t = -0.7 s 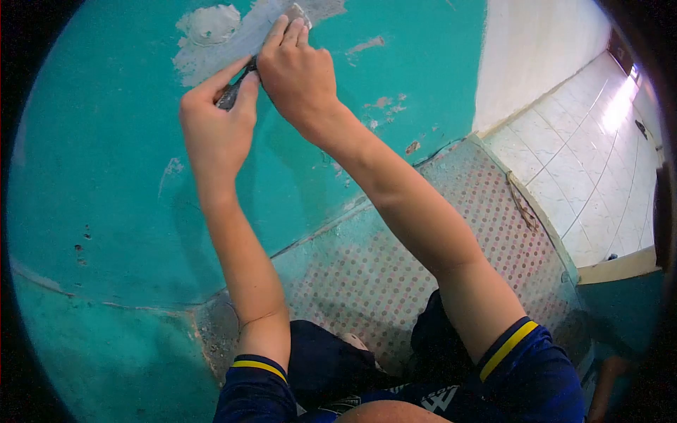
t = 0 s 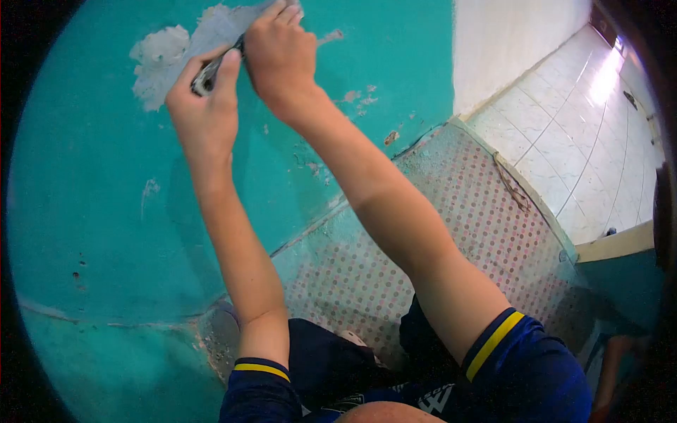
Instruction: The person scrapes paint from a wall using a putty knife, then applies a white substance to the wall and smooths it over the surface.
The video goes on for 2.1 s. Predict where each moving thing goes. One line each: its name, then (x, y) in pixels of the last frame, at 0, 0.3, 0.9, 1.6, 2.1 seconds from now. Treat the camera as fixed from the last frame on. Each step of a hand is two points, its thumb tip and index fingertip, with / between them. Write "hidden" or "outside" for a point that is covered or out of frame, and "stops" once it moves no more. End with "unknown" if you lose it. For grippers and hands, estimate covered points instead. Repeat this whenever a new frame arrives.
putty knife with black handle: (240, 47) (239, 42) (230, 45) (226, 48) (238, 44)
left hand: (230, 53)/(229, 51) (216, 57)/(208, 84) (176, 73)/(186, 91) (203, 51)/(210, 57) (218, 46)/(219, 54)

